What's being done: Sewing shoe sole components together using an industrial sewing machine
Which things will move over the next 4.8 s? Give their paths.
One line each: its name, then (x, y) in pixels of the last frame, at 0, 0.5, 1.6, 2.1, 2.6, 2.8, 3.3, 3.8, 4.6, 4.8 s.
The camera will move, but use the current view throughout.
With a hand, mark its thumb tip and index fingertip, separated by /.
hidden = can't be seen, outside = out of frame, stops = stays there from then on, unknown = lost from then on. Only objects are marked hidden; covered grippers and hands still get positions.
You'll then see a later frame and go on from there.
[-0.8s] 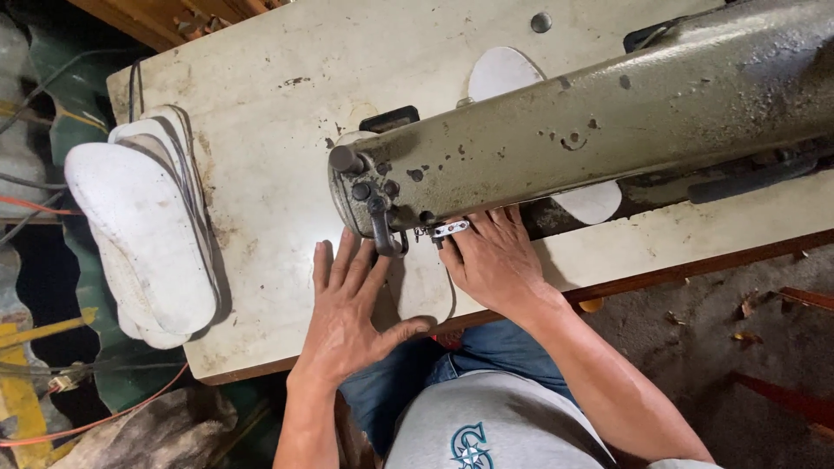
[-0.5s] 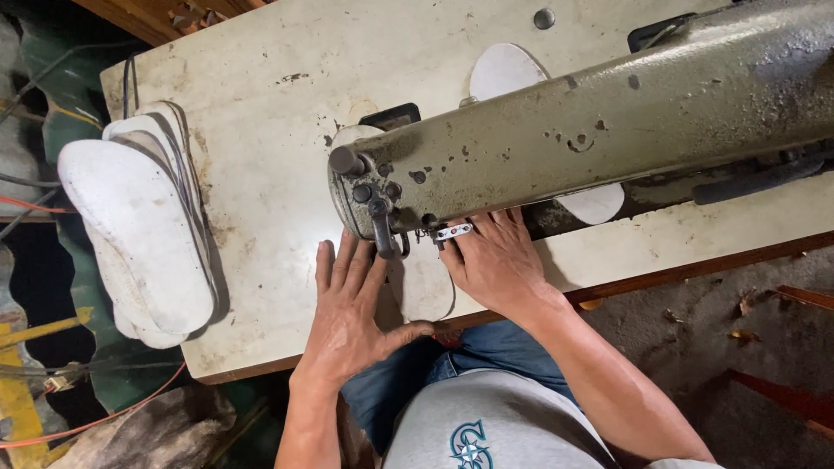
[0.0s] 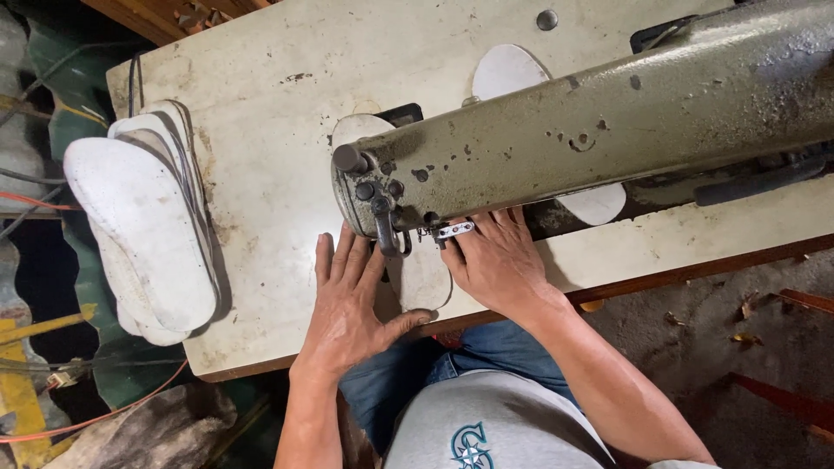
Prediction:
white shoe insole: (391, 216) (389, 208) (418, 197) (414, 191) (392, 176) (388, 176) (383, 160) (375, 157) (363, 149) (354, 154)
right hand: (450, 246)/(467, 248) (448, 246)/(462, 244) (455, 248)/(457, 209) (457, 254)/(456, 208) (453, 254)/(451, 207) (442, 251)/(445, 209) (441, 249)/(446, 222) (440, 249)/(451, 227) (442, 248)/(445, 221) (444, 247)/(449, 227)

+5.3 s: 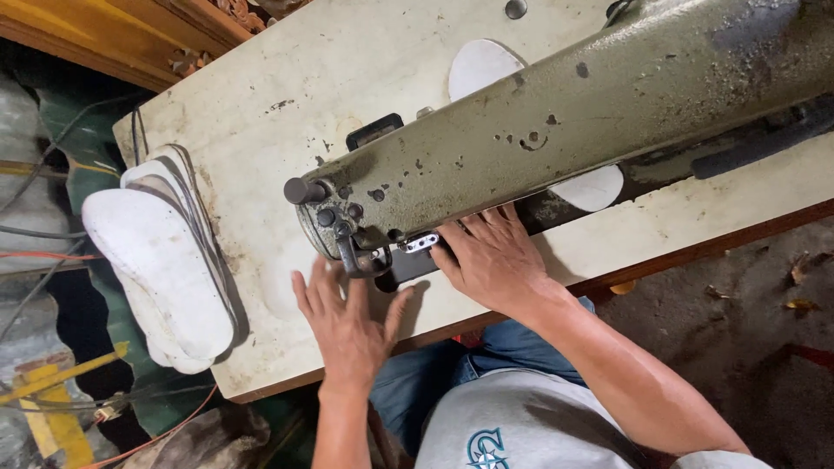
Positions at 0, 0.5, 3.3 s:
white shoe insole: (310, 280) (367, 300) (463, 372)
left hand: (413, 291)/(366, 267) (434, 308)/(395, 271) (461, 435)/(413, 374)
right hand: (440, 248)/(444, 231) (435, 246)/(436, 222) (547, 366)/(572, 325)

